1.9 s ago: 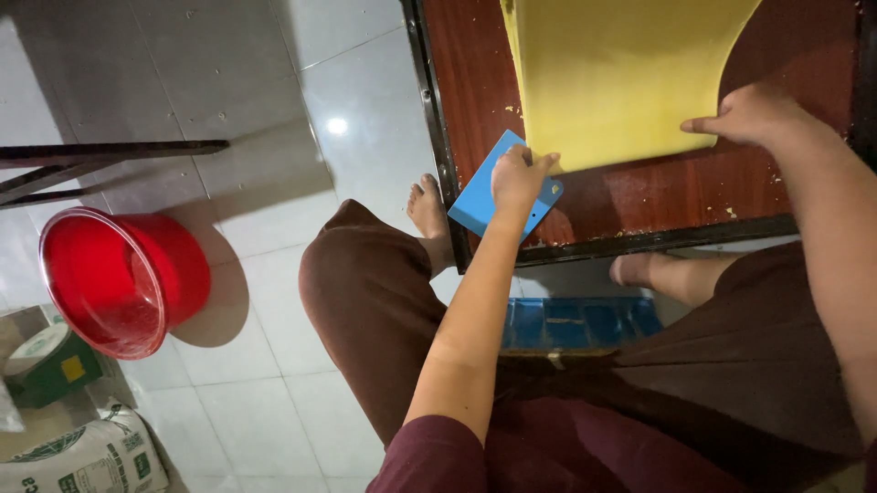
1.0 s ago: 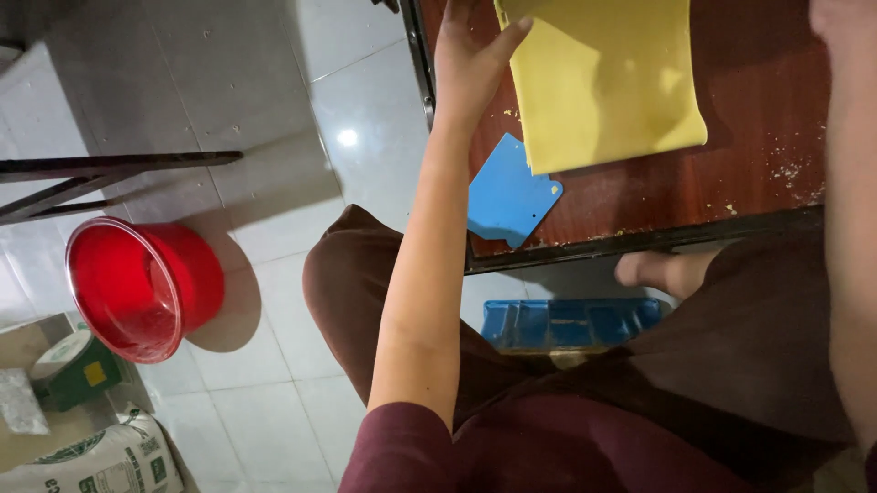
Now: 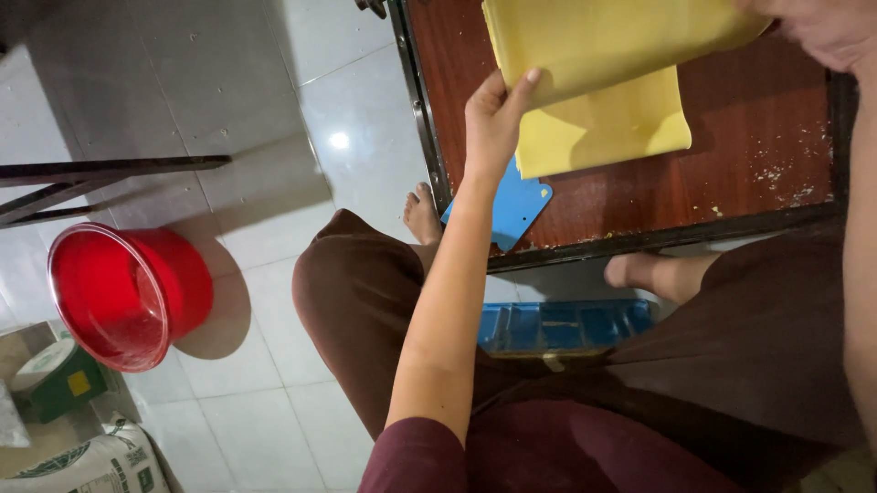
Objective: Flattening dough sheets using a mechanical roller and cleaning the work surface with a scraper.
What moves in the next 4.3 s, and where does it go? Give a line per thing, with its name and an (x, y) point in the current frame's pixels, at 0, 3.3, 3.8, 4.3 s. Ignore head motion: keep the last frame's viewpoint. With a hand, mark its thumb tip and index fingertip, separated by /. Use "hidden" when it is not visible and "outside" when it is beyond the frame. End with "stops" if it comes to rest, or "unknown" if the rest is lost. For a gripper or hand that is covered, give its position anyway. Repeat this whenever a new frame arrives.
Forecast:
yellow dough sheet: (606, 75) (597, 75) (610, 87) (605, 97)
left hand: (534, 74)/(521, 103) (520, 50)/(524, 71) (536, 111)/(509, 144) (539, 148)/(511, 175)

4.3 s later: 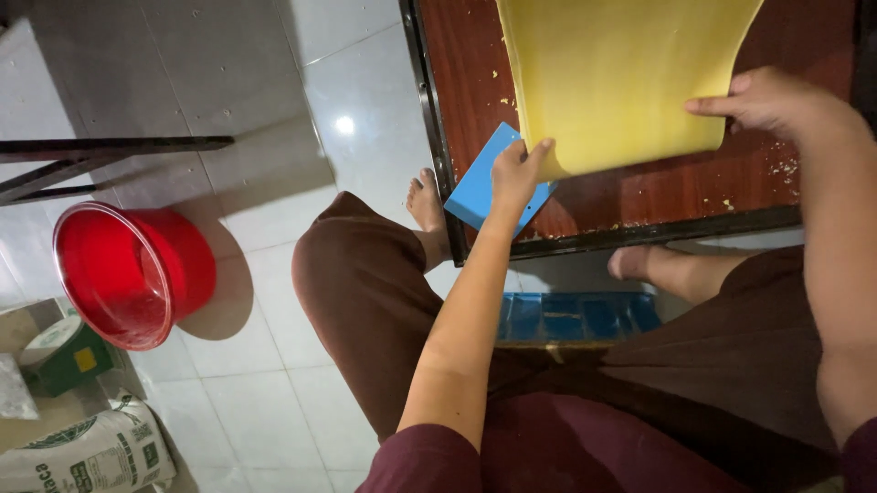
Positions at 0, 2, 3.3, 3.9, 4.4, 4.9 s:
yellow dough sheet: (621, 85) (622, 65) (616, 77) (619, 50) (625, 32) (627, 41)
left hand: (549, 138)/(519, 165) (549, 49)/(519, 93) (541, 141)/(537, 158) (515, 23)/outside outside (563, 49)/(546, 79)
right hand: (685, 109)/(730, 122) outside (675, 110)/(711, 118) outside unknown

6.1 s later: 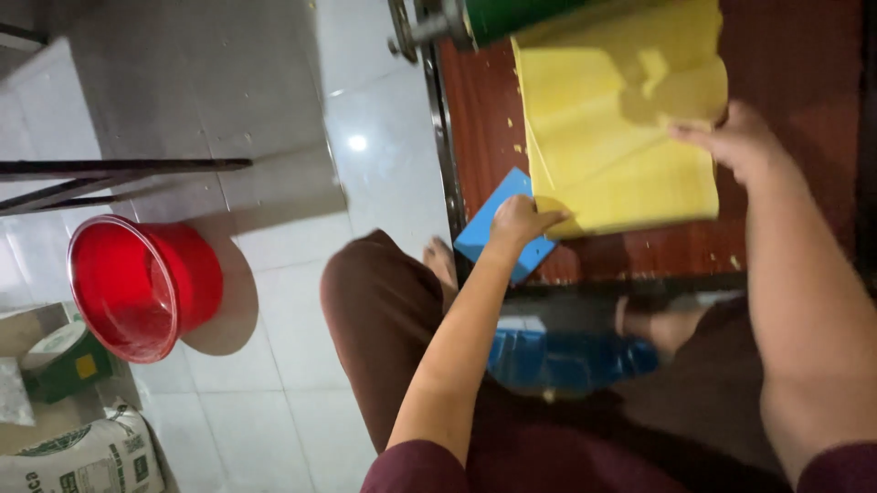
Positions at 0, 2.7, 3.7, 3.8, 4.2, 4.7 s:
yellow dough sheet: (621, 130) outside outside outside outside outside
left hand: (566, 205)/(525, 213) outside outside outside (38, 216)/(62, 249) (113, 251)/(134, 253)
right hand: (672, 127)/(710, 113) outside outside outside outside (171, 24)/(224, 17)

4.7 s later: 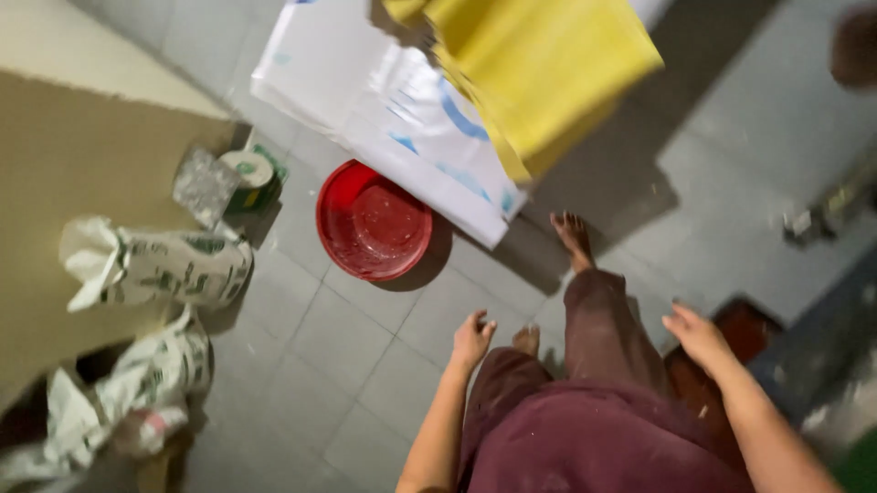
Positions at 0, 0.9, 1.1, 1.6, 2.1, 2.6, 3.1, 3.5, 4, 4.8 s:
blue plastic scraper: hidden (643, 425) (643, 425) (643, 425) (643, 425) (646, 428) (640, 416) (640, 411) (667, 446) (764, 492)
left hand: (495, 321)/(486, 311) (482, 396)/(478, 380) (560, 480)/(546, 459) outside outside (631, 441)/(630, 423) (626, 424)/(619, 402) (618, 411)/(615, 379) (640, 426)/(644, 414) (619, 451)/(618, 434)
right hand: (666, 318)/(673, 306) outside outside outside outside (602, 477)/(608, 475) outside/(639, 483) (621, 487)/(630, 475) (667, 479)/(662, 480) (734, 491)/(738, 489)

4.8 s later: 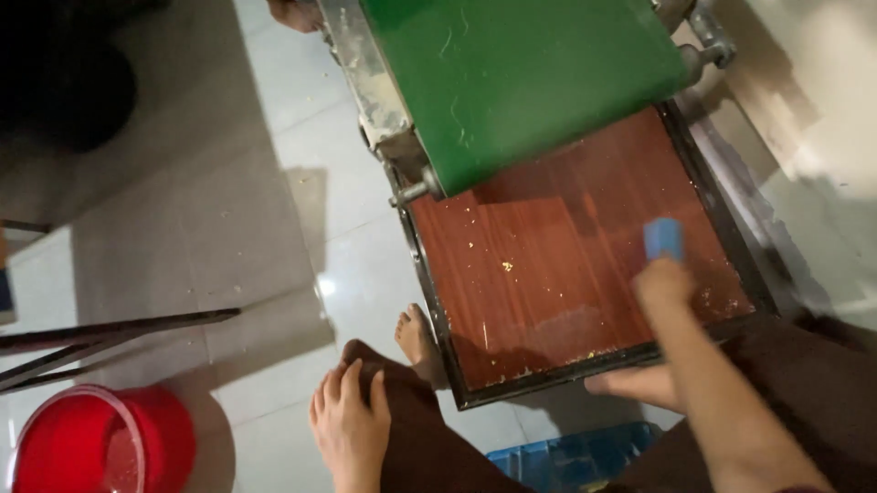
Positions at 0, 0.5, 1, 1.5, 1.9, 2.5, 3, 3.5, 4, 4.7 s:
blue plastic scraper: (663, 241) (598, 202) (559, 211) (518, 221) (482, 230) (465, 234) (527, 220) (573, 237) (525, 301) (591, 281)
left hand: (380, 374)/(355, 357) (370, 352)/(364, 346) (368, 348)/(366, 342) (366, 347)/(365, 341) (368, 357)/(367, 351) (368, 358)/(367, 356) (370, 366)/(363, 361) (362, 371)/(359, 365) (367, 369)/(362, 362) (366, 365)/(362, 363)
right hand: (653, 276)/(658, 271) (609, 232)/(605, 226) (563, 210)/(554, 207) (518, 222)/(491, 221) (478, 228)/(496, 236) (488, 239)/(463, 238) (536, 236)/(524, 231) (603, 270)/(604, 269) (526, 324)/(526, 313) (584, 313)/(592, 311)

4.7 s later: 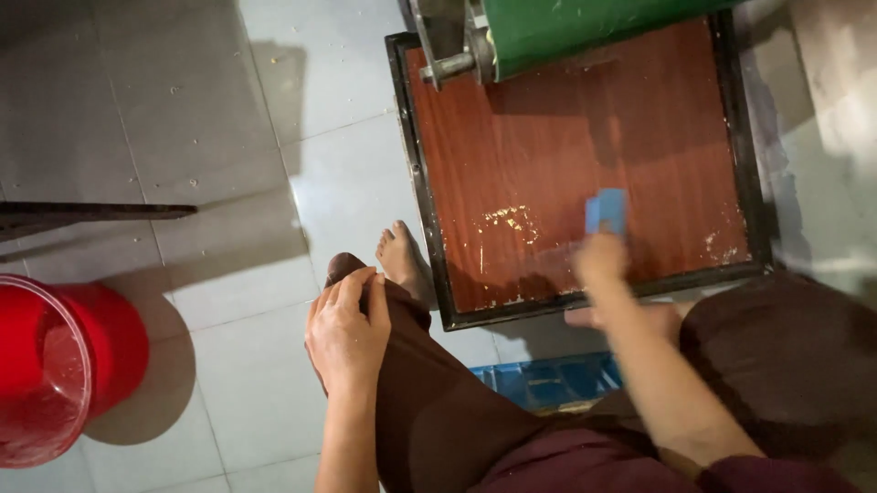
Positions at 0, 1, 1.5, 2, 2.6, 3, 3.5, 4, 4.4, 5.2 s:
blue plastic scraper: (606, 215) (543, 249) (518, 251) (508, 269) (520, 247) (497, 231) (609, 163) (521, 236) (665, 127) (509, 194)
right hand: (590, 248)/(598, 246) (588, 263)/(589, 253) (543, 253)/(543, 243) (527, 272)/(524, 257) (534, 247)/(539, 232) (505, 236)/(519, 220) (612, 182)/(621, 174) (536, 262)/(516, 241) (671, 180)/(669, 170) (539, 210)/(503, 195)

